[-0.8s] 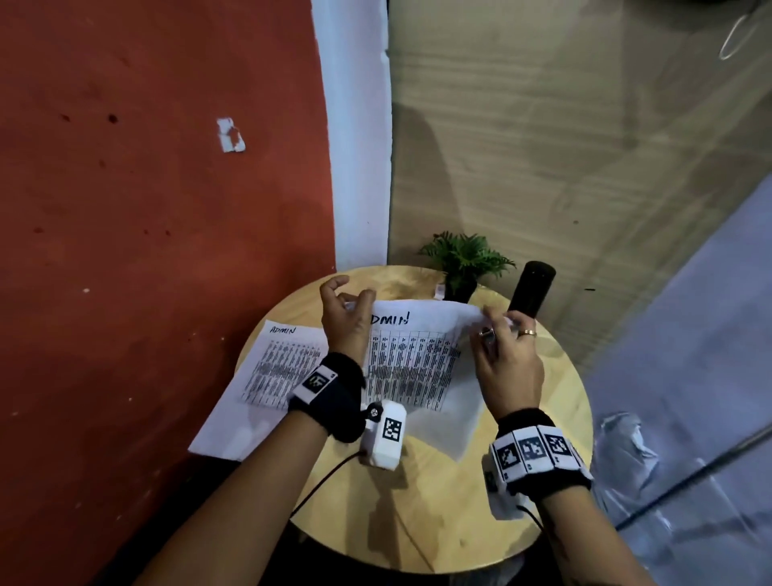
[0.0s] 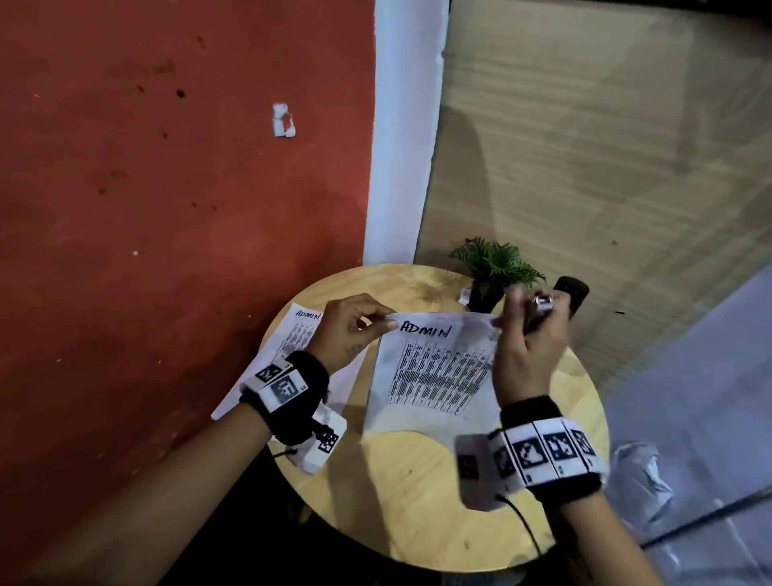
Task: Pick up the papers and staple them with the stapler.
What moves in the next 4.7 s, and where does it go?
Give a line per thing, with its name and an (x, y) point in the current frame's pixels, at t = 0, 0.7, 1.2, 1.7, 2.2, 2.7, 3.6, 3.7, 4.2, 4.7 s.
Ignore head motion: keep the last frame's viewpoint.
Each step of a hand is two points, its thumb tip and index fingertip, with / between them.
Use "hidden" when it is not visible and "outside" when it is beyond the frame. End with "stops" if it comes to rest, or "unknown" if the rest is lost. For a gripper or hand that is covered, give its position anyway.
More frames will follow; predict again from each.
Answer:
paper stack with large ADMIN heading: (437, 375) (480, 355) (473, 336) (420, 368) (438, 352) (394, 364) (299, 359) (304, 364) (307, 373) (374, 381)
small metal stapler: (539, 309) (418, 293) (421, 287) (532, 278) (530, 365) (481, 378) (347, 389) (347, 392) (350, 397) (421, 401)
left hand: (396, 321)/(395, 319) (396, 322)/(398, 322) (404, 327)/(417, 333) (424, 326)/(412, 339) (426, 283)/(427, 280) (355, 258)/(362, 260) (267, 343)/(264, 332) (269, 349)/(265, 338) (275, 369)/(257, 364) (335, 383)/(331, 367)
right hand: (517, 282)/(515, 296) (401, 276)/(418, 285) (399, 269)/(415, 290) (512, 255)/(502, 271) (504, 343)/(515, 341) (457, 366)/(475, 372) (338, 382)/(353, 372) (334, 390)/(348, 381) (339, 398)/(350, 401) (408, 404)/(410, 405)

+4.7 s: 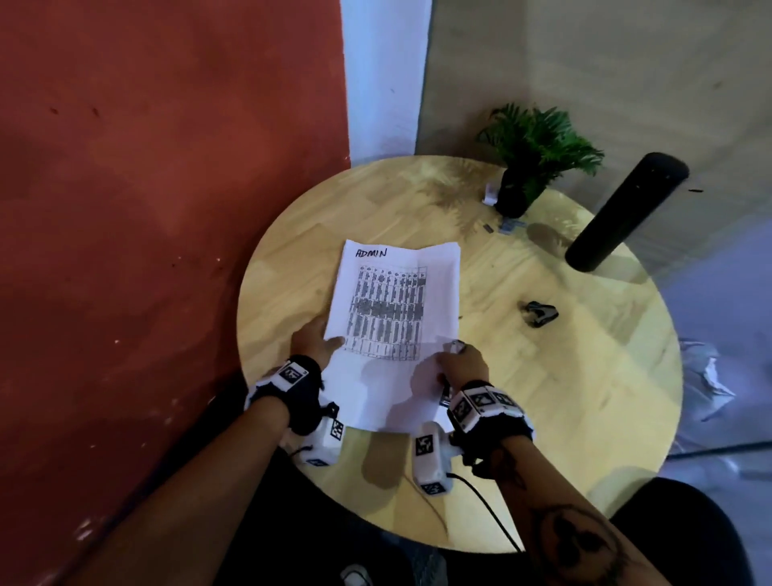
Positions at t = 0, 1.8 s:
paper stack with large ADMIN heading: (390, 332) (450, 364)
left hand: (341, 341)/(333, 319) (420, 410)/(426, 355)
right hand: (437, 357)/(439, 355) (469, 322)/(494, 314)

